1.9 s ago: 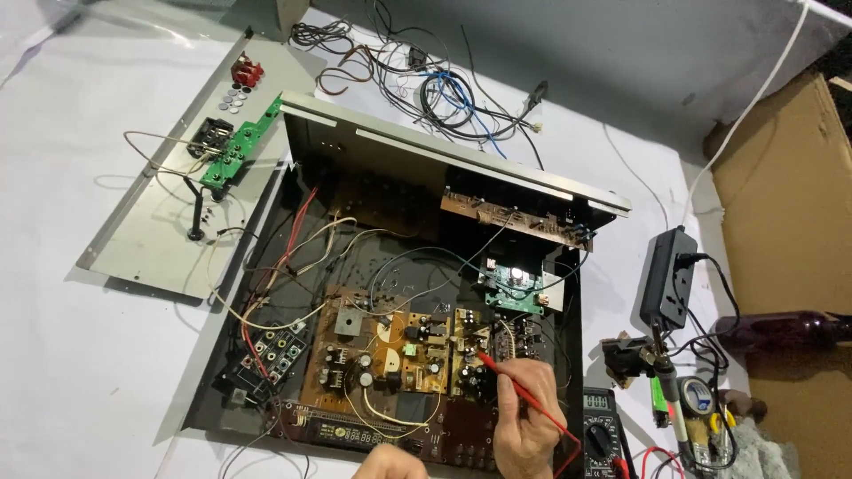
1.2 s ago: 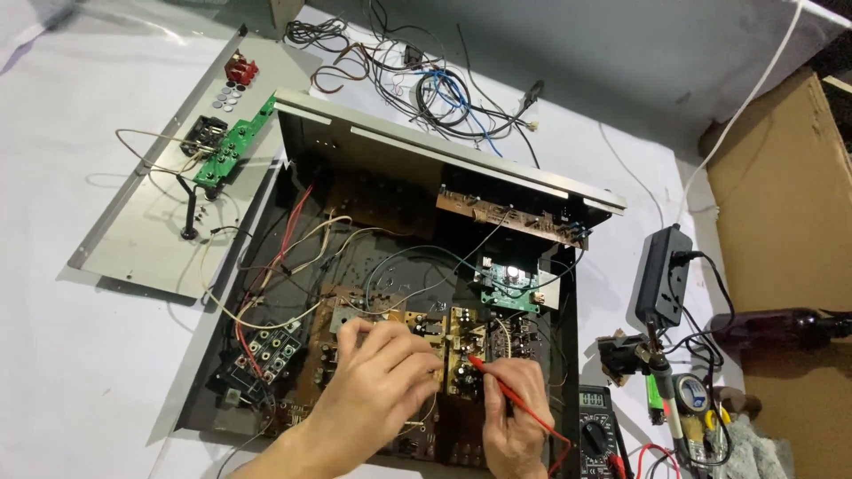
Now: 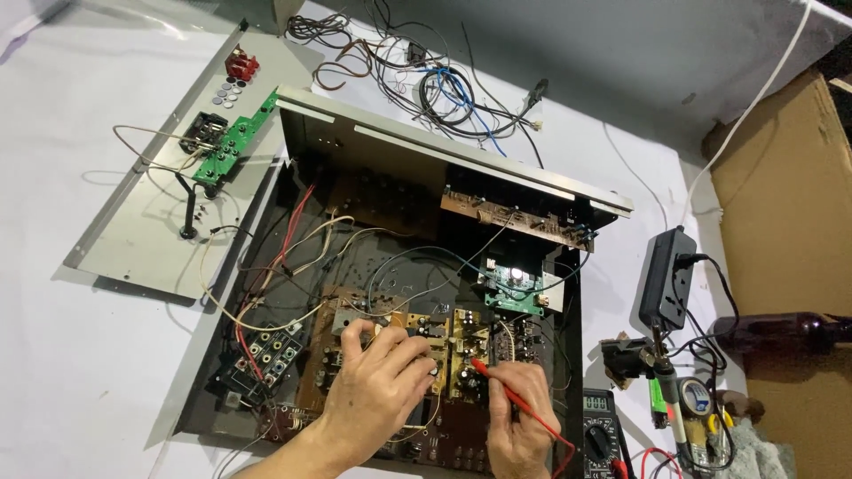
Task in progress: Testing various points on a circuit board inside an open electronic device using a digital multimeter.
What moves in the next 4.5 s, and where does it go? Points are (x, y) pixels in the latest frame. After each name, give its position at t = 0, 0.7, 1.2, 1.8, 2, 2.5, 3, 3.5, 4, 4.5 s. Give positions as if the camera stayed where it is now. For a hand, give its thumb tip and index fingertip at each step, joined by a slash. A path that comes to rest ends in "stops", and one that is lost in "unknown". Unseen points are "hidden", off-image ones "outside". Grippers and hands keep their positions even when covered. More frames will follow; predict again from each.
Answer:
red multimeter probe: (513, 395) (514, 391) (520, 391) (519, 392) (520, 393) (518, 393) (520, 396) (514, 393) (519, 395) (526, 425)
right hand: (495, 380)/(487, 368) (495, 375)/(491, 361) (505, 377)/(500, 364) (501, 377)/(498, 365) (503, 378)/(499, 363) (501, 380)/(497, 364) (506, 380)/(500, 368) (496, 379)/(490, 367) (505, 383)/(495, 373) (520, 408)/(505, 404)

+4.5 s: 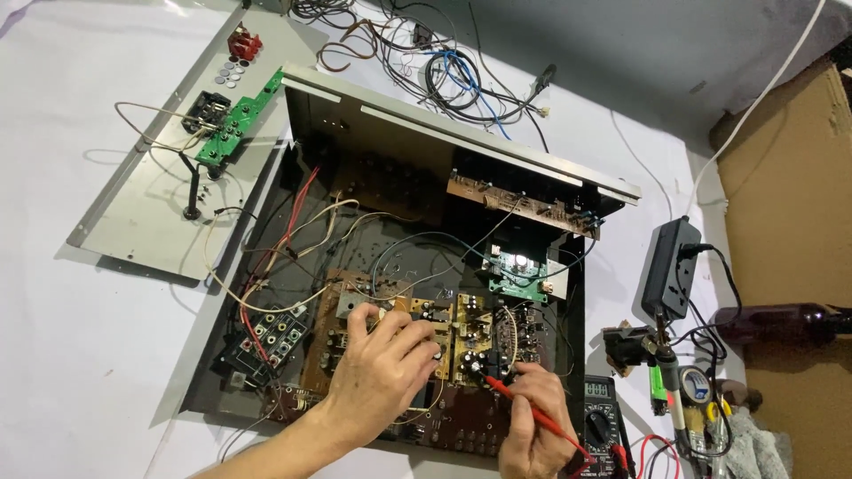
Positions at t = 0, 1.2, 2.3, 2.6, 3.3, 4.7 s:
red multimeter probe: (530, 408) (508, 409) (515, 389) (516, 389) stops
right hand: (524, 392)/(509, 389) (492, 391)/(483, 388) (494, 372)/(492, 362) (493, 372)/(492, 360) (494, 371)/(491, 360) (502, 371)/(502, 360)

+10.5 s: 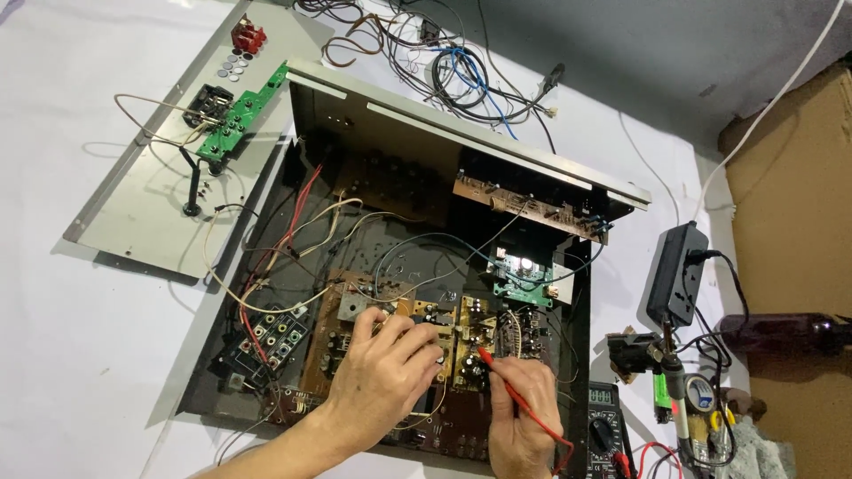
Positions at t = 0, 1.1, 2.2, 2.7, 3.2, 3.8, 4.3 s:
red multimeter probe: (515, 394) (516, 393) (515, 391) (522, 392) (529, 397) (522, 411) (501, 422)
right hand: (496, 376)/(493, 364) (498, 374)/(494, 363) (495, 373)/(492, 362) (500, 374)/(496, 364) (519, 384)/(509, 376) (517, 397)/(504, 391) (484, 400)/(480, 393)

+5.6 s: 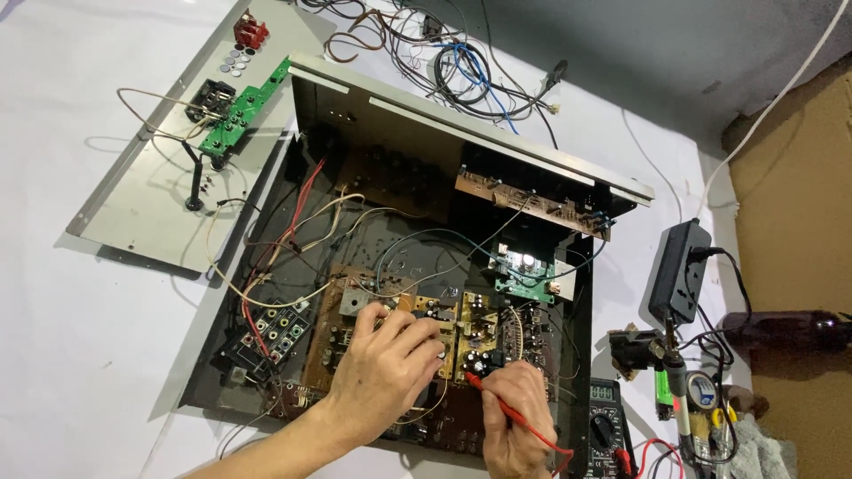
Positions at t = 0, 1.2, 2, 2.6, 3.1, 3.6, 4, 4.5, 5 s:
red multimeter probe: (506, 410) (522, 399) (516, 390) (518, 388) (518, 388) (515, 387) (518, 389) (522, 386) (518, 380)
left hand: (440, 358)/(439, 346) (455, 403)/(460, 378) (457, 406)/(453, 384) stops
right hand: (492, 391)/(482, 388) (508, 382)/(501, 373) (496, 370)/(494, 357) (496, 369)/(493, 358) (497, 369)/(494, 358) (496, 369)/(491, 357) (498, 370)/(494, 356) (506, 369)/(503, 356) (499, 362)/(497, 349)

